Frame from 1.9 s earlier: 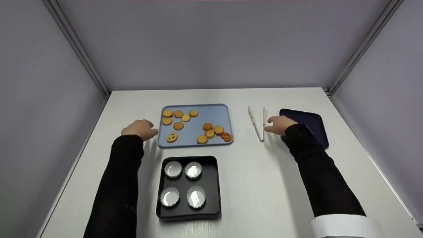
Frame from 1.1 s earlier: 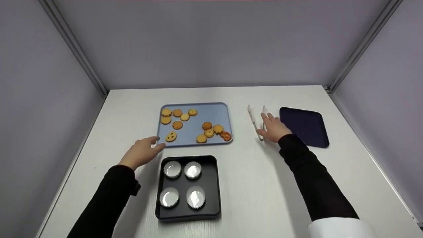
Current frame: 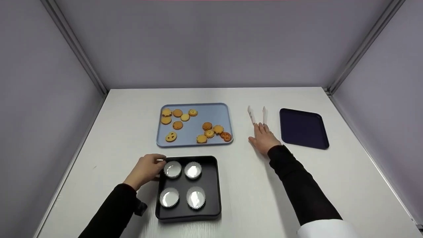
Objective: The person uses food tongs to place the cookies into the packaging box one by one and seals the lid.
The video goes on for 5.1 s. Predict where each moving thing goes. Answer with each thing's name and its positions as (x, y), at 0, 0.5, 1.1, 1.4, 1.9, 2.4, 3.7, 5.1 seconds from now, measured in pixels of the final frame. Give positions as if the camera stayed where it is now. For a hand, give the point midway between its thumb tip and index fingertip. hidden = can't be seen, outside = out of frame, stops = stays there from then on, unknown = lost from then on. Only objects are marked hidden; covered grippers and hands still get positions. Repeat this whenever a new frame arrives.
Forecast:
black square box with foil cups: (189, 188) (189, 188) (189, 188) (189, 188) (189, 188) (195, 189) (199, 190) (199, 191)
pale pink food tongs: (258, 121) (256, 127) (258, 131) (257, 131) (258, 130) (252, 125) (230, 134) (216, 159)
golden scalloped cookie: (219, 130) (219, 130) (219, 130) (219, 130) (219, 130) (219, 130) (218, 129) (201, 159)
silver foil cup: (193, 170) (193, 170) (193, 170) (193, 170) (193, 171) (199, 172) (202, 173) (202, 173)
left hand: (165, 160) (164, 162) (164, 163) (165, 162) (165, 163) (170, 163) (175, 167) (175, 167)
right hand: (252, 131) (254, 140) (259, 129) (259, 128) (258, 133) (253, 127) (229, 135) (219, 158)

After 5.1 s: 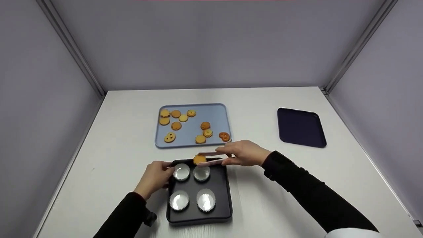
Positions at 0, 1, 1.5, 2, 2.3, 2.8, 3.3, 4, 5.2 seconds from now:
pale pink food tongs: (215, 159) (215, 168) (214, 169) (214, 167) (214, 167) (214, 168) (217, 168) (212, 172) (236, 137)
golden scalloped cookie: (200, 159) (200, 172) (200, 173) (200, 171) (202, 172) (202, 173) (200, 175) (196, 179) (196, 179)
silver foil cup: (202, 173) (202, 173) (202, 173) (200, 173) (199, 174) (199, 175) (198, 177) (195, 181) (195, 181)
right hand: (218, 158) (218, 168) (219, 169) (217, 168) (217, 168) (217, 168) (222, 169) (217, 172) (238, 140)

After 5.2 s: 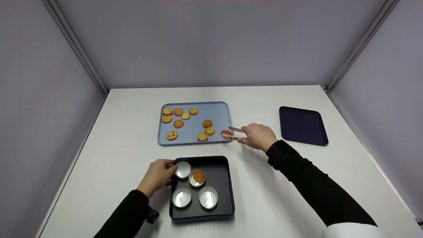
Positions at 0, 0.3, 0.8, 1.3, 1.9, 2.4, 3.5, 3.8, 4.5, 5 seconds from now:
pale pink food tongs: (238, 134) (238, 135) (235, 135) (234, 132) (209, 151) (201, 165) (196, 164) (196, 165) (201, 160) (217, 137)
brown pretzel-shaped cookie: (226, 134) (226, 134) (225, 134) (224, 132) (191, 153) (186, 169) stops
right hand: (240, 138) (240, 138) (237, 140) (236, 135) (211, 151) (206, 165) (202, 165) (201, 166) (205, 162) (217, 139)

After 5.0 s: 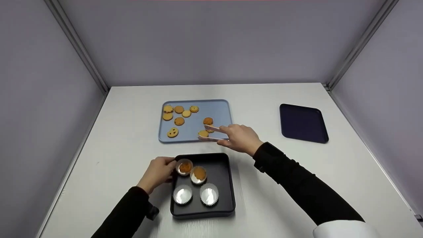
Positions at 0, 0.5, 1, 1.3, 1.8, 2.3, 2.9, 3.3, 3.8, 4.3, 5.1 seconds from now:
pale pink food tongs: (217, 134) (217, 135) (215, 135) (214, 134) (214, 134) (215, 133) (223, 147) (224, 172) (224, 183) (222, 187) (221, 180)
golden scalloped cookie: (203, 134) (203, 134) (203, 134) (203, 134) (203, 133) (204, 133) (207, 148) (210, 177) (211, 191) (209, 195) (209, 195)
right hand: (218, 136) (219, 138) (215, 137) (213, 136) (214, 136) (216, 135) (225, 148) (229, 172) (228, 184) (226, 187) (226, 180)

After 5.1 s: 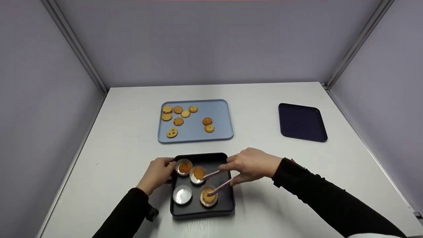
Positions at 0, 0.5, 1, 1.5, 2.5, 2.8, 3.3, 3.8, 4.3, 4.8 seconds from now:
pale pink food tongs: (221, 179) (223, 152) (225, 130) (224, 131) (219, 130) (218, 131) (221, 131) (224, 129) (216, 144) (207, 164)
yellow swirl cookie: (210, 128) (210, 128) (210, 128) (210, 128) (210, 128) (208, 129) (209, 129) (210, 125) (197, 143) (187, 168)
right hand: (226, 180) (225, 152) (226, 133) (224, 136) (221, 135) (220, 134) (222, 134) (226, 131) (218, 146) (211, 164)

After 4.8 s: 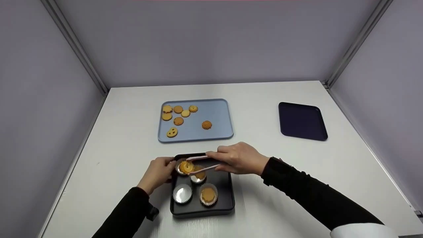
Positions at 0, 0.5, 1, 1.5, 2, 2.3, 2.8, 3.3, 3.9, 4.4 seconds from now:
pale pink food tongs: (207, 163) (202, 179) (198, 184) (197, 185) (197, 185) (197, 185) (197, 183) (204, 174) (221, 147) (237, 131)
yellow swirl cookie: (186, 167) (183, 186) (181, 192) (181, 193) (181, 193) (181, 193) (185, 194) stops
right hand: (210, 163) (204, 178) (203, 183) (203, 185) (202, 185) (201, 185) (201, 183) (207, 174) (222, 149) (237, 133)

